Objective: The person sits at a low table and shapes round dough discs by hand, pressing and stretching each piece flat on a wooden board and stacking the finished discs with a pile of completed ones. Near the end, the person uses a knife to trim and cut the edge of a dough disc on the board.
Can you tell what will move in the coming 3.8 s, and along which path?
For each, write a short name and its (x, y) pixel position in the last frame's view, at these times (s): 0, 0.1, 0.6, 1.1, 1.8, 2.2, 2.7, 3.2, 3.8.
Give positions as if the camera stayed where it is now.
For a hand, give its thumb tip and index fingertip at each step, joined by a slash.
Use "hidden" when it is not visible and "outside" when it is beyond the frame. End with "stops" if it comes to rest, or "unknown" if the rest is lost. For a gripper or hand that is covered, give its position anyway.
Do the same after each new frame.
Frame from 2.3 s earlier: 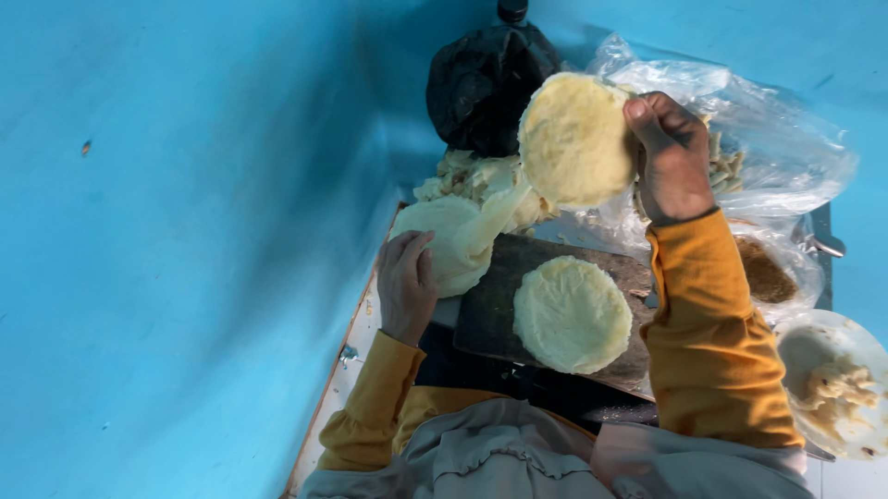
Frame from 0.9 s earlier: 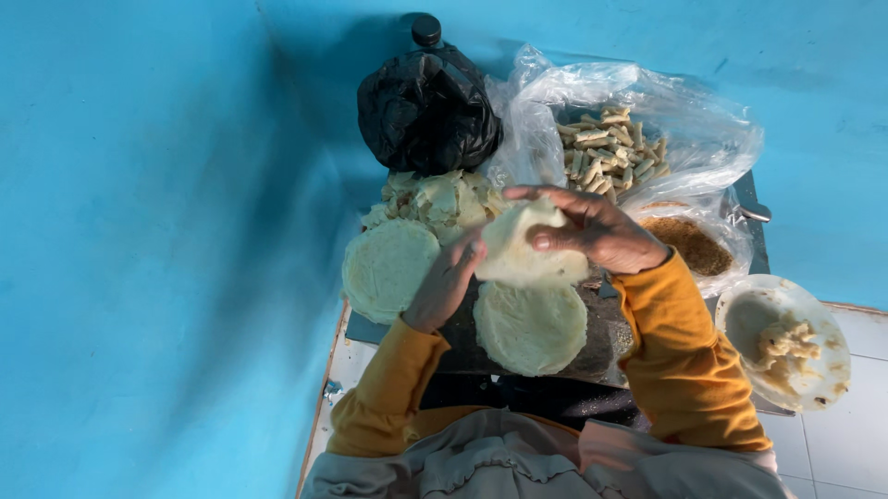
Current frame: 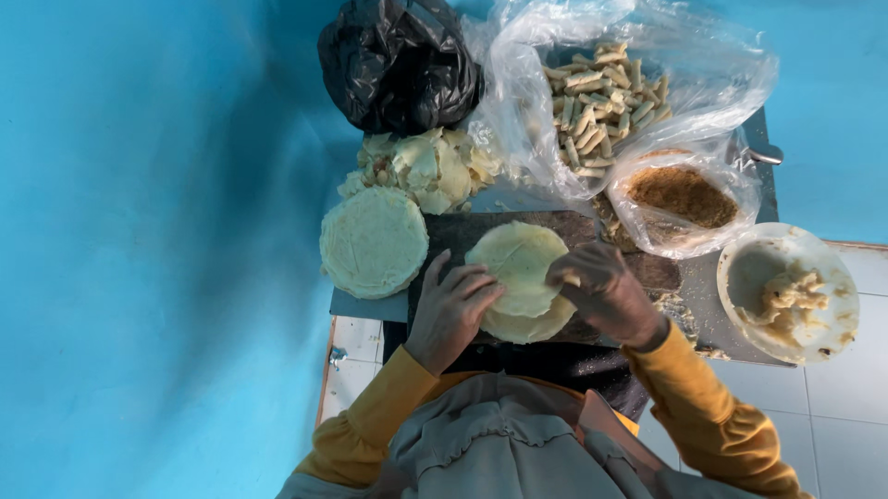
thin round dough sheet: (518, 268) (518, 271) (519, 281) (524, 279) (515, 298) stops
layered round dough sheets: hidden hidden hidden hidden hidden hidden (391, 226) (531, 238) (515, 236)
left hand: (488, 300)/(502, 287) (482, 307)/(498, 296) (503, 341)/(493, 314) (531, 326)/(538, 284) (551, 351)/(504, 264) (500, 296)/(462, 240) (372, 228)/(369, 220) (451, 232)/(450, 212) (456, 252)/(499, 229)
right hand: (553, 288)/(552, 285) (555, 300)/(552, 294) (573, 319)/(562, 320) (528, 240)/(526, 230) (550, 272)/(537, 225) (547, 307)/(529, 264) (542, 292)/(526, 244) (568, 234)/(568, 217) (575, 280)/(540, 262)

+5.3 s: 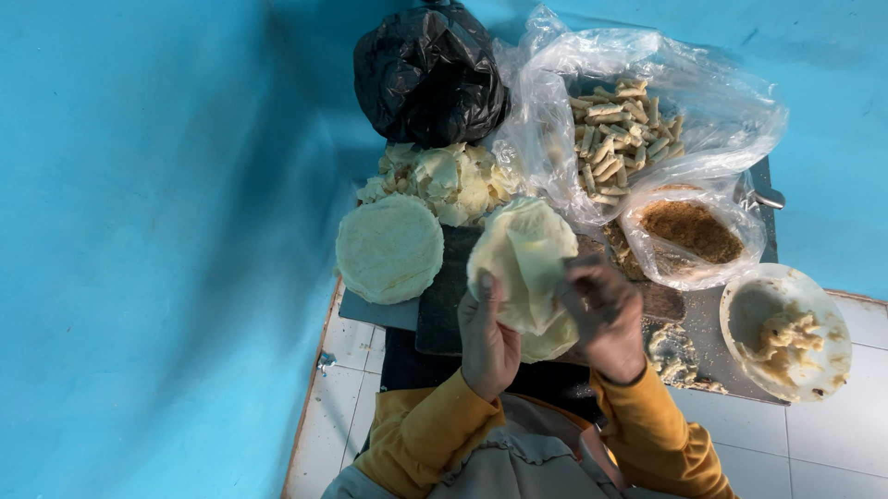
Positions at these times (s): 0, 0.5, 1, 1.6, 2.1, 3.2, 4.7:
thin round dough sheet: (538, 256) (573, 270) (604, 272) (531, 300) (556, 263) (539, 292) (555, 300)
layered round dough sheets: (511, 268) (493, 271) (370, 313) (472, 387) (415, 264) stops
left hand: (486, 285)/(507, 267) (462, 279)/(476, 261) (349, 268)/(363, 240) (494, 330)/(495, 304) (502, 281)/(485, 254) (521, 278)/(511, 280) (524, 290)/(508, 293)
right hand: (562, 284)/(564, 283) (594, 258)/(594, 256) (631, 257)/(627, 254) (571, 313)/(567, 314) (565, 303)/(573, 292) (593, 282)/(597, 276) (600, 275)/(607, 268)

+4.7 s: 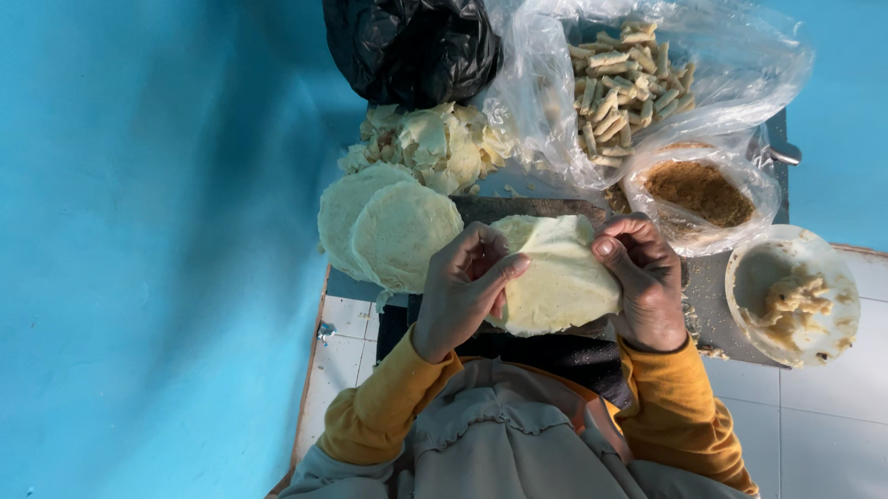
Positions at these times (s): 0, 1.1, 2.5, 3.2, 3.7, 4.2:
thin round dough sheet: (552, 273) (531, 268) (526, 291) stops
layered round dough sheets: (405, 237) (405, 237) (405, 237) (420, 238) (543, 212) (495, 231)
left hand: (520, 262)/(503, 265) (522, 306)/(523, 276) (527, 312)/(511, 252) (412, 227)/(397, 211) (477, 254)/(495, 230) (502, 252)/(513, 247)
right hand: (600, 242)/(607, 235) (591, 269)/(591, 257) (528, 293)/(534, 242) (529, 306)/(517, 256) (587, 193)/(584, 171) (541, 254)/(541, 236)

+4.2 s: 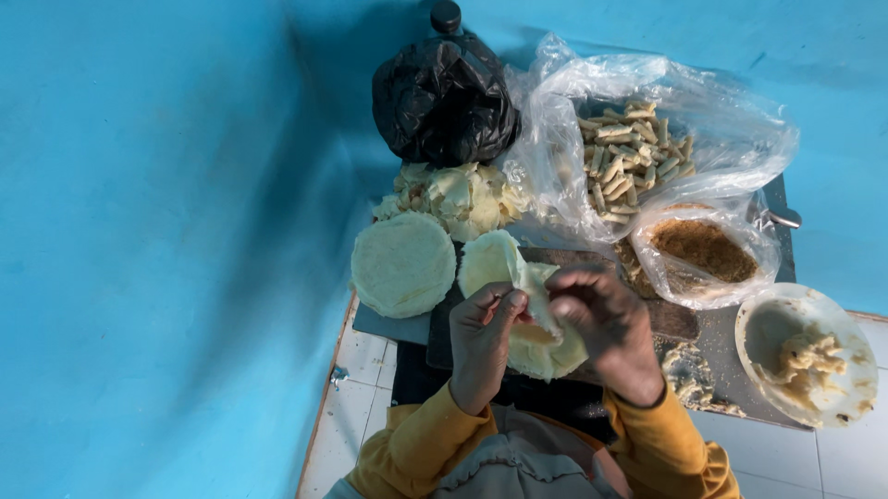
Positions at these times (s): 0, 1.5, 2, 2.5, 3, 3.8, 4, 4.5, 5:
layered round dough sheets: (511, 274) (513, 283) (529, 282) (429, 268) stops
thin round dough sheet: hidden hidden hidden (639, 279) (585, 297) (580, 293) (556, 283) (532, 282) (573, 290)
left hand: (517, 297)/(528, 293) (526, 303)/(527, 299) (517, 297)/(508, 285) (401, 253)/(388, 225) (540, 303)/(554, 290) (569, 310)/(557, 304) (556, 304)/(552, 302) (546, 310)/(544, 301) (503, 279)/(514, 301)
right hand: (554, 300)/(554, 283) (549, 340)/(545, 319) (546, 313)/(544, 286) (676, 284)/(668, 248) (616, 289)/(608, 267) (590, 312)/(579, 311) (583, 315)/(576, 312) (577, 314)/(579, 298) (598, 293)/(602, 283)

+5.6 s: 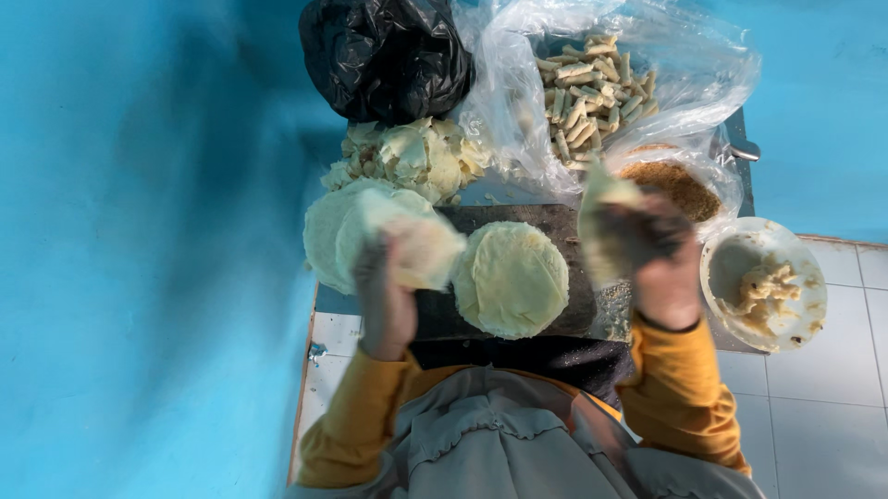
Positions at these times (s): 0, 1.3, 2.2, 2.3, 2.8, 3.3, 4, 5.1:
layered round dough sheets: (366, 243) (366, 243) (366, 243) (366, 243) (366, 243) (366, 243) (390, 239) (516, 223)
thin round dough sheet: (605, 226) (559, 187) (518, 272) (518, 272) (518, 272) (518, 272) hidden hidden
thin round dough sheet: (409, 241) (367, 250) (420, 250) (451, 257) (526, 257) (508, 269) (520, 300) (520, 300)
left hand: (388, 241)/(403, 228) (353, 243)/(351, 217) (409, 243)/(404, 218) (446, 250)/(443, 225) (487, 253)/(486, 242) (473, 309)/(487, 301) (397, 229)/(364, 197) (464, 231)/(475, 205)
right hand: (619, 218)/(613, 213) (594, 199)/(585, 193) (497, 328)/(494, 304) (522, 293)/(520, 252) (572, 242)/(571, 217) (543, 302)/(542, 297) (508, 319)/(492, 278) (542, 179)/(536, 161)

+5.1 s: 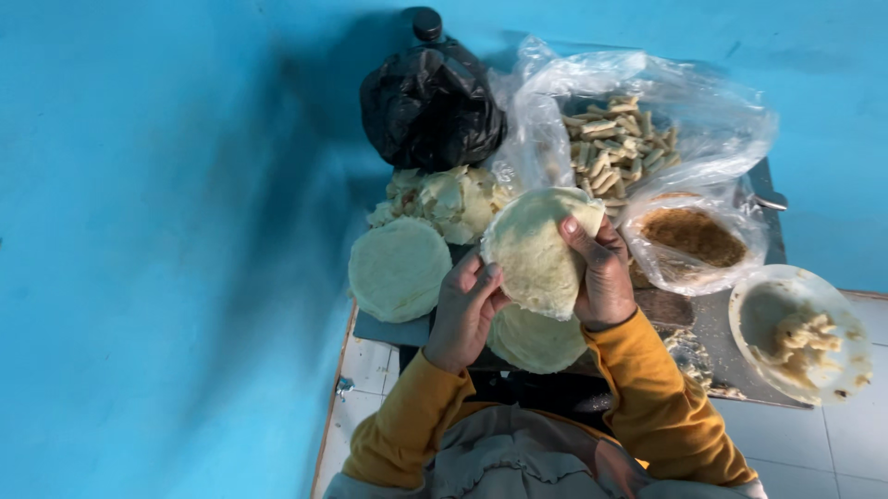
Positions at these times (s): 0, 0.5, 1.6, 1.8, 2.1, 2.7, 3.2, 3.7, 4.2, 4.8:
layered round dough sheets: (538, 251) (560, 259) (522, 262) (537, 262) (544, 254) (530, 265) (396, 281) (483, 299) (441, 337) (455, 355)
thin round dough sheet: hidden hidden hidden hidden hidden (584, 274) (608, 289) (546, 313) (525, 303) (537, 320)
left hand: (494, 267)/(505, 244) (514, 272)/(529, 268) (543, 286)/(543, 280) (543, 287)/(544, 282) (546, 285)/(528, 266) (511, 290)/(512, 269) (361, 288)/(366, 269) (505, 340)/(493, 304) (499, 322)/(504, 277) (505, 299)/(495, 291)
right hand: (569, 222)/(563, 205) (570, 234)/(571, 205) (565, 286)/(566, 277) (572, 273)/(567, 271) (565, 289)/(564, 279) (633, 277)/(609, 261) (654, 267)/(656, 260) (580, 310)/(575, 292) (557, 307)/(543, 288) (557, 295)/(554, 267)

